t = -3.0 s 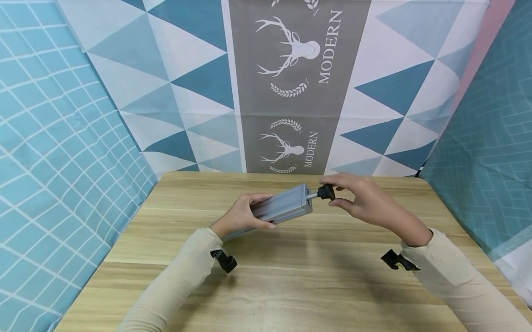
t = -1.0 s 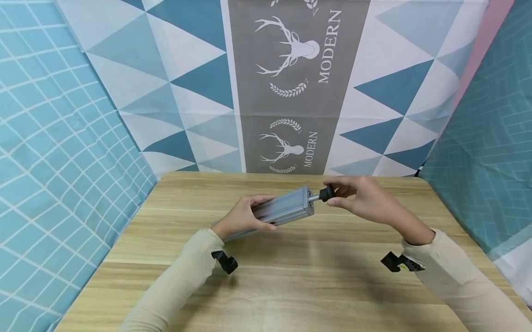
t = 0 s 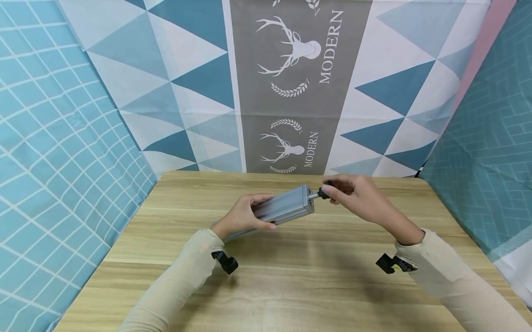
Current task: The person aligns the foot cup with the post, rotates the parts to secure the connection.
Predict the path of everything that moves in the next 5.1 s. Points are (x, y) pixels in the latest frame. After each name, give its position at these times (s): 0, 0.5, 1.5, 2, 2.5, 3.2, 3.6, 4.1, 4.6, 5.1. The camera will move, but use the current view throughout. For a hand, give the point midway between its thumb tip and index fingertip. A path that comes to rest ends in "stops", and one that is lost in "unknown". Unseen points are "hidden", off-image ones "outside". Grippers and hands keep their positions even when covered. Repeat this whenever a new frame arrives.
right hand: (319, 188) (321, 194) (322, 192) (321, 194) (318, 194) (321, 193) (319, 190) (322, 194) stops

